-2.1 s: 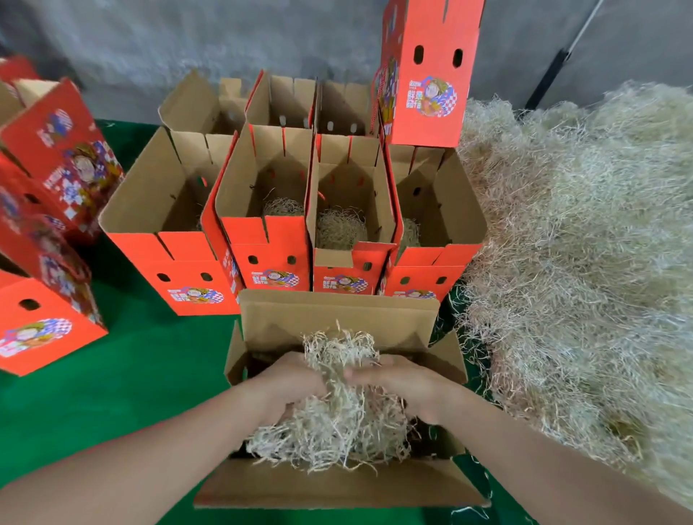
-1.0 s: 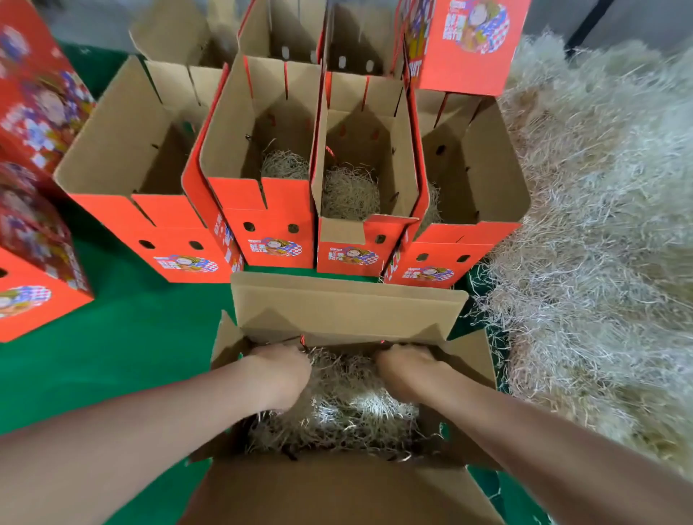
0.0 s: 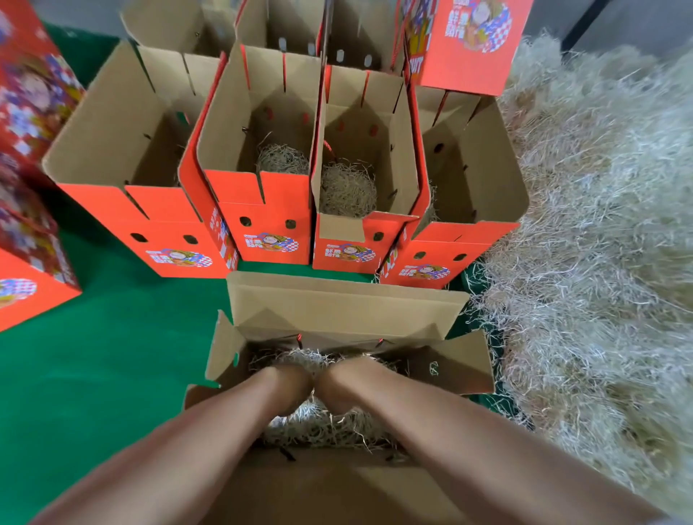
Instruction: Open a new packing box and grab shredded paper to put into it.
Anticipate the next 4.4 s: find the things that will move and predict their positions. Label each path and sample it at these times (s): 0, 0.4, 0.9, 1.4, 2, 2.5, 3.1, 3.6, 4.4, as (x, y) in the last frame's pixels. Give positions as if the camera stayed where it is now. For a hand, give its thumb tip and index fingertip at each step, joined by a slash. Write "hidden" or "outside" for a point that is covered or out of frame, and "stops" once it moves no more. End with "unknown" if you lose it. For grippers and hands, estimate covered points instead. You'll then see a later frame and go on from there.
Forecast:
bunch of shredded paper: (323, 406) (320, 393) (332, 392) (333, 397) (332, 405) (335, 399) (325, 413) (330, 395) (328, 410)
left hand: (286, 398)/(294, 386) (254, 418)/(259, 394) (262, 404)/(266, 384) (288, 381)/(299, 373) (315, 374)/(324, 363) (332, 404)/(350, 387) (370, 407)/(382, 415) (285, 423)/(307, 404) (302, 359)/(296, 360)
right hand: (336, 397)/(334, 395) (354, 418)/(344, 389) (309, 413)/(297, 387) (329, 401)/(303, 379) (380, 372)/(365, 368) (391, 416)/(362, 411) (397, 409)/(398, 412) (381, 441)/(371, 432) (375, 350)/(359, 344)

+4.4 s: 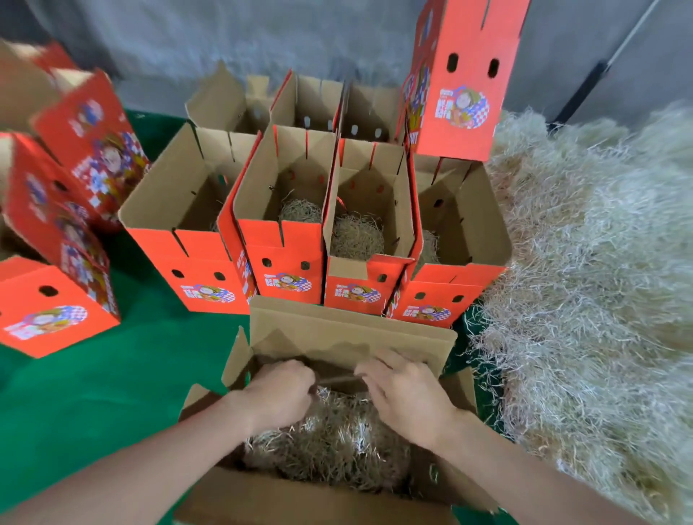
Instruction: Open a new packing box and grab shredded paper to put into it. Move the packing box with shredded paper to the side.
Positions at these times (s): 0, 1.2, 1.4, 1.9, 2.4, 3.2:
red cardboard fruit box: (336, 417) (275, 382) (274, 380) (183, 148) outside (392, 45)
bunch of shredded paper: (330, 438) (269, 397) (276, 391) (280, 212) outside hidden
left hand: (308, 386)/(303, 389) (204, 390)/(100, 374) (206, 409)/(202, 391) (60, 35)/outside outside (361, 46)/(351, 18)
right hand: (373, 377)/(359, 370) (335, 334)/(333, 314) (349, 342)/(341, 337) (364, 188)/(343, 191) outside (429, 13)/(429, 36)

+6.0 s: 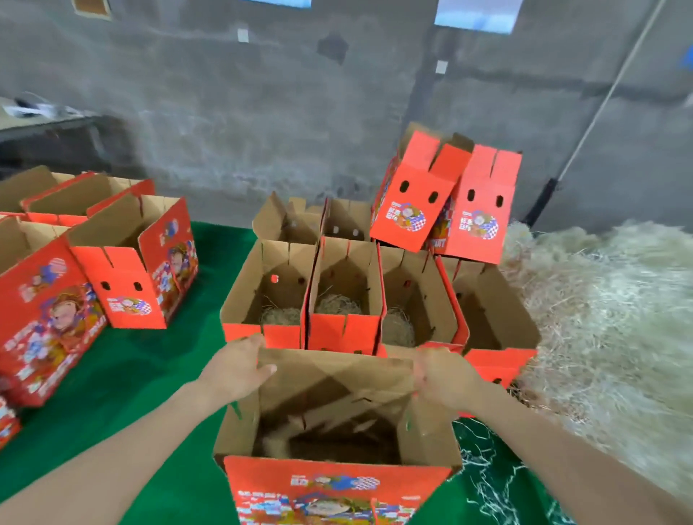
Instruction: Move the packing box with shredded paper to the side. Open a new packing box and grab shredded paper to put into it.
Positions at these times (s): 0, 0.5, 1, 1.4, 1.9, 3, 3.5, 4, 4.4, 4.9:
red cardboard fruit box: (338, 433) (407, 483) (447, 507) (479, 478) (569, 446) (569, 446) (569, 446) hidden hidden hidden
bunch of shredded paper: hidden hidden hidden hidden hidden (672, 291) (674, 294) outside (690, 279) (649, 237)
left hand: (274, 363)/(262, 347) (345, 398)/(324, 410) (450, 418)/(447, 406) (500, 410)/(497, 402) (688, 382)/(663, 354) (666, 288)/(665, 289) (650, 296)/(684, 302) outside outside (685, 228)/(675, 233)
right hand: (480, 405)/(482, 398) (451, 402)/(462, 410) (487, 418)/(512, 431) (572, 384)/(555, 368) outside/(690, 365) outside/(690, 364) outside outside outside outside

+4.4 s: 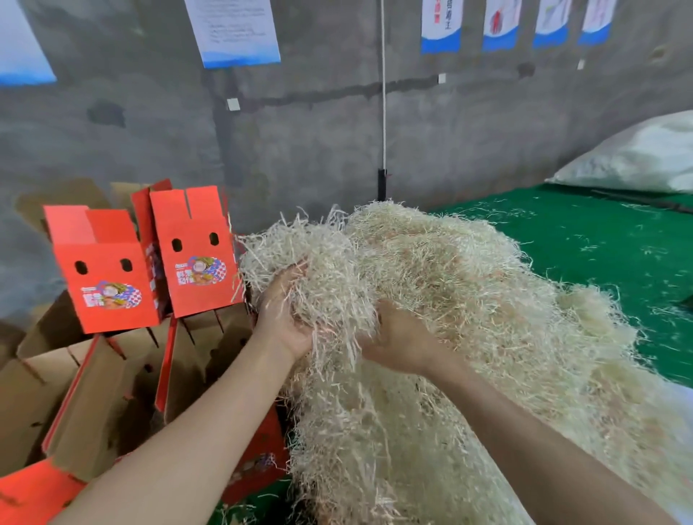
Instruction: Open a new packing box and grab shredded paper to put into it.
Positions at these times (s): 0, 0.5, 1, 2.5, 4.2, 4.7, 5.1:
bunch of shredded paper: (312, 276) (265, 249) (269, 234) (348, 272) (200, 251) outside outside
left hand: (304, 266)/(318, 276) (263, 236)/(272, 240) (268, 231)/(283, 229) (320, 291)/(322, 250) (173, 248)/(191, 248) unknown
right hand: (355, 343)/(367, 311) (428, 353)/(403, 308) (334, 334)/(339, 282) (363, 307)/(370, 311) (201, 333)/(239, 281) (15, 388)/outside unknown

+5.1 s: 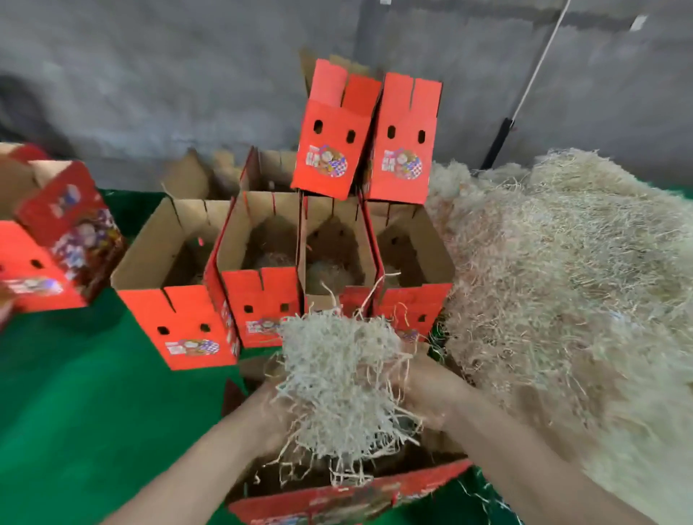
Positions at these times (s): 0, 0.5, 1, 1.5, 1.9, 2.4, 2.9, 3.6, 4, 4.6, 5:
bunch of shredded paper: (363, 314) (345, 426) (349, 414) (353, 432) (341, 417) (353, 417) (347, 420) (357, 419) (350, 420) (358, 420) (351, 415)

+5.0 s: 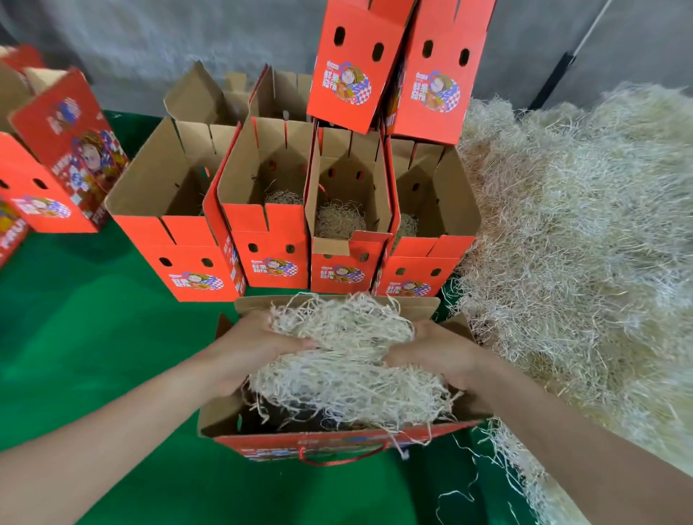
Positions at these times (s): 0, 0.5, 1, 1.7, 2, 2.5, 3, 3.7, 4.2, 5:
bunch of shredded paper: (349, 363) (347, 365) (345, 361) (343, 360) (346, 368) (343, 378) (336, 394) (331, 404) (340, 402) (331, 401)
left hand: (325, 337)/(275, 309) (336, 382)/(335, 349) (320, 349)/(313, 334) (357, 371)/(341, 356) (311, 376)/(300, 348) (327, 364)/(321, 345) (311, 362)/(300, 353) (315, 430)/(323, 423) (327, 437)/(340, 408) (270, 437)/(287, 421)
right hand: (373, 360)/(390, 327) (361, 350)/(360, 336) (399, 352)/(402, 313) (371, 381)/(356, 326) (418, 388)/(392, 319) (346, 377)/(360, 348) (371, 373)/(371, 370) (367, 434)/(354, 423) (369, 403)/(357, 398) (392, 410)/(377, 397)

